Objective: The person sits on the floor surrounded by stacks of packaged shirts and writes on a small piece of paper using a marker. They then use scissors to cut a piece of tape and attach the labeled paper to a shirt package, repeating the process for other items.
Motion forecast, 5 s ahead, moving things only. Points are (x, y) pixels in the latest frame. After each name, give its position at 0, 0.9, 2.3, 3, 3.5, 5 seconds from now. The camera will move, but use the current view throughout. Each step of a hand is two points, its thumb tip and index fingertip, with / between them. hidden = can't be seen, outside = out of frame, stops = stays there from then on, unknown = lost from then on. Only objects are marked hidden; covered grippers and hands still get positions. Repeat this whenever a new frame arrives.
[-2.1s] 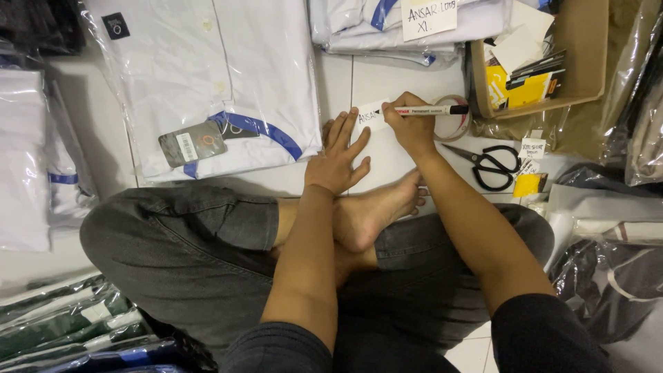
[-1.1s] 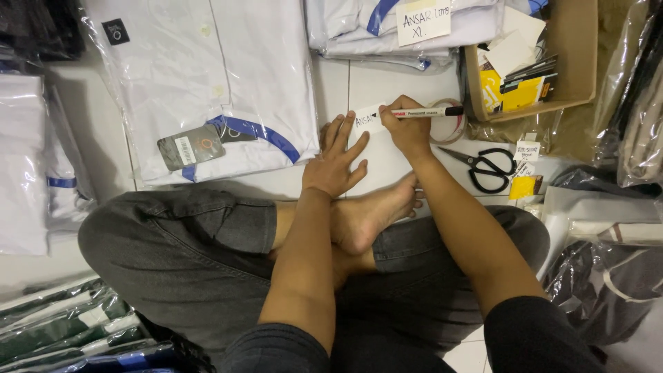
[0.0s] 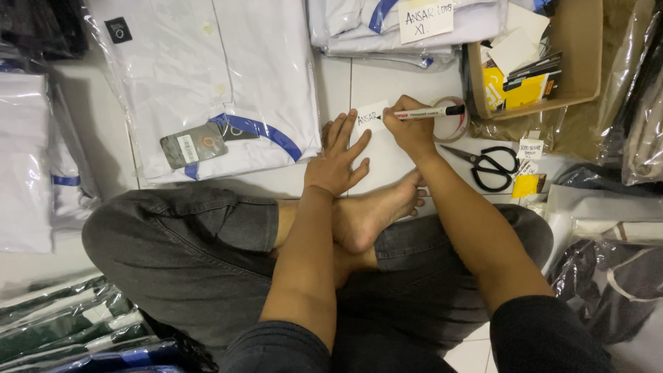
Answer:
small white paper label: (372, 117) (364, 107) stops
right hand: (388, 112)/(395, 122) (381, 102)/(379, 103) (386, 100)/(389, 108) (386, 99)/(387, 106) stops

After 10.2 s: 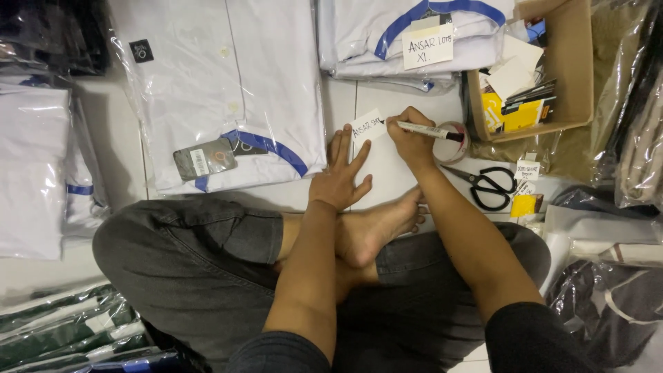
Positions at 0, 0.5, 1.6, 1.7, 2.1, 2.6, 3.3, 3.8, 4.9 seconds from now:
white permanent marker with black cap: (423, 130) (423, 128) (423, 130) (423, 130) (424, 128) (423, 128) (465, 142) (452, 148) (452, 137)
right hand: (393, 122)/(397, 126) (394, 122)/(397, 128) (395, 122)/(397, 126) (395, 122)/(398, 127) (395, 121)/(397, 126) (395, 120)/(398, 127) (449, 98)/(434, 100) (448, 126)/(426, 130) (420, 120)/(418, 115)

